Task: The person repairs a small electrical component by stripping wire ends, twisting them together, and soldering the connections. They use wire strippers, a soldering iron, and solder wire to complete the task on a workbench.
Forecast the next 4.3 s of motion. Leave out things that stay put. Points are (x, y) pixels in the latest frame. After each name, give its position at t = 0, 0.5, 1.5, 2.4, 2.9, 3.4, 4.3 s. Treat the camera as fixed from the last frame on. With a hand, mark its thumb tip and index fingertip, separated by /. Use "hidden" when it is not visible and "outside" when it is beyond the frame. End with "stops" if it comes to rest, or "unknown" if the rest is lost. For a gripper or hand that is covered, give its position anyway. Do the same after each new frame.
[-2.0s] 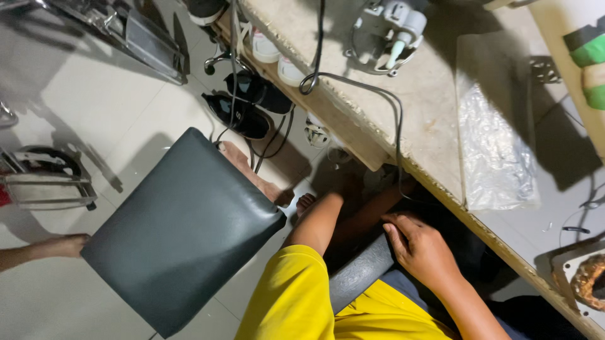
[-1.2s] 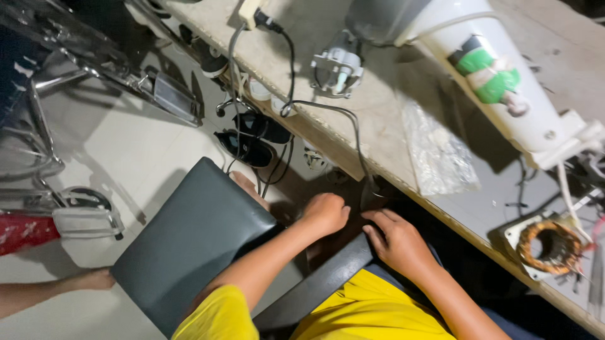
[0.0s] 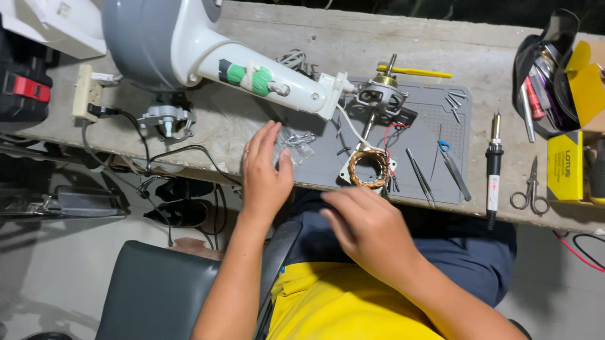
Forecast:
copper-wound motor stator with lead wires: (368, 169) (373, 164) stops
left hand: (283, 153)/(279, 123) (385, 183)/(384, 172) (398, 174)/(392, 172) (398, 177)/(397, 173) (401, 177)/(399, 175) (401, 176)/(400, 174) (402, 178)/(406, 170)
right hand: (326, 210)/(320, 200) (415, 184)/(415, 174) (409, 173)/(407, 172) (412, 170)/(409, 173) (411, 173)/(410, 175) (424, 170)/(423, 174) (485, 188)/(485, 188)

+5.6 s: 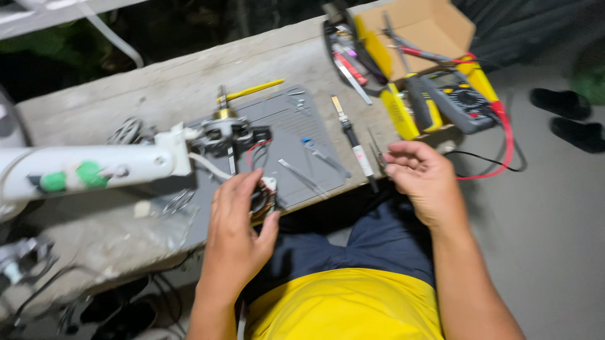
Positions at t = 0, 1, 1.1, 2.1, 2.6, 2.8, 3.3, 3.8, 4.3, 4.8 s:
small metal scissors: (380, 156) (298, 210) (295, 209) (281, 206) (293, 205) (301, 201) (389, 156) (387, 157) (376, 167) (376, 167)
copper-wound motor stator with lead wires: (257, 198) (244, 195) (243, 195) (244, 196) (243, 197) (243, 195) (246, 202) (239, 207) stops
left hand: (274, 213)/(260, 172) (265, 201)/(264, 197) (264, 201)/(264, 197) (267, 199)/(267, 197) (267, 199)/(267, 198) (266, 199)/(266, 195) (242, 213)/(242, 188) (234, 221)/(237, 206) (253, 211)/(250, 198) (259, 210)/(257, 205)
right hand: (387, 170)/(390, 148) (297, 232)/(294, 204) (295, 233)/(291, 206) (281, 229)/(276, 202) (288, 219)/(284, 192) (298, 217)/(295, 186) (384, 172)/(394, 155) (391, 168)/(390, 155) (299, 206)/(291, 201) (280, 214)/(272, 210)

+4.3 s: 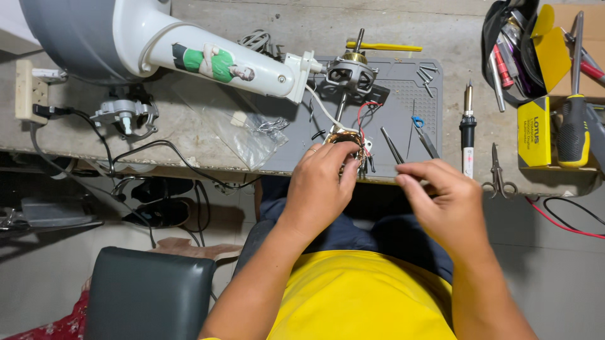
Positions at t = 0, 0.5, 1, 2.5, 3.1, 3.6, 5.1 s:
right hand: (400, 177)/(396, 169) (378, 177)/(375, 169) (380, 170)/(383, 156) (381, 164)/(384, 152) (369, 161)/(370, 157) (366, 158)/(368, 158) (371, 158)/(370, 151)

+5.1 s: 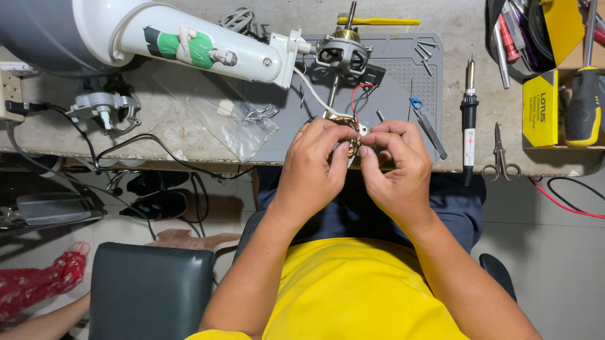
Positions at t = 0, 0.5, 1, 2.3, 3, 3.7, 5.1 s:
left hand: (346, 143)/(356, 136) (350, 150)/(351, 149) (353, 144)/(354, 142) (353, 140)/(361, 134) (347, 150)/(350, 135) (343, 150)/(351, 138) (347, 149)/(355, 137)
right hand: (364, 146)/(363, 139) (366, 150)/(366, 147) (365, 157)/(372, 141) (371, 154)/(368, 145) (357, 161)/(356, 153) (361, 149)/(355, 145) (351, 166)/(364, 155)

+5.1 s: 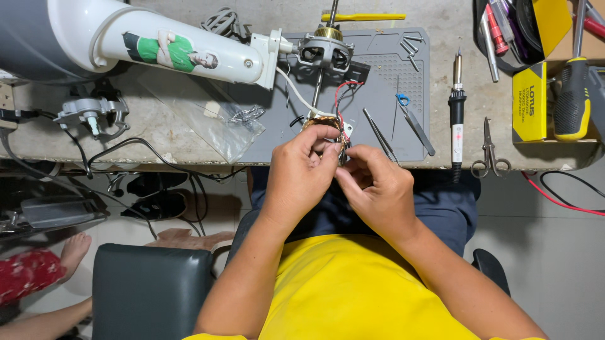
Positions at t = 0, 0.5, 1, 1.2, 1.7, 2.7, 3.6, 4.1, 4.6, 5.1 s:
left hand: (331, 149)/(339, 136) (334, 148)/(339, 138) (332, 150)/(338, 142) (332, 149)/(339, 142) (334, 153)/(342, 140) (349, 140)/(352, 136) (349, 143)/(349, 133) (346, 140)/(346, 135) (348, 142)/(345, 139) (347, 143)/(348, 140)
right hand: (336, 165)/(348, 154) (342, 163)/(347, 149) (346, 161)/(342, 153) (348, 161)/(342, 155) (356, 156)/(350, 152) (365, 141)/(363, 140) (362, 147)/(359, 143) stops

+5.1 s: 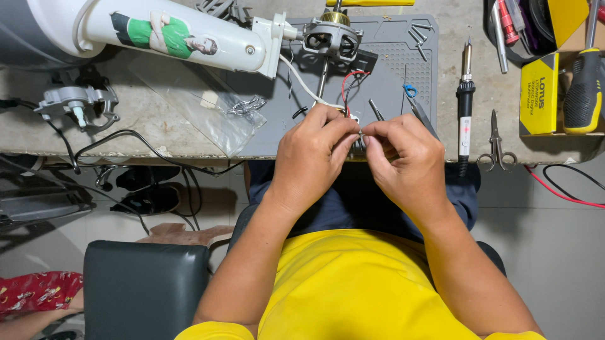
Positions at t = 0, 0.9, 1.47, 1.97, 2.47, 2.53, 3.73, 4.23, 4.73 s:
left hand: (355, 135)/(356, 131) (354, 134)/(355, 132) (352, 135)/(355, 133) (348, 139)/(357, 132) (348, 139)/(345, 138) (347, 139)/(345, 138) (339, 136)/(342, 133) stops
right hand: (370, 135)/(364, 131) (371, 138)/(368, 133) (370, 136)/(367, 133) (367, 146)/(368, 142) (363, 152)/(362, 148) (364, 152)/(362, 148) unknown

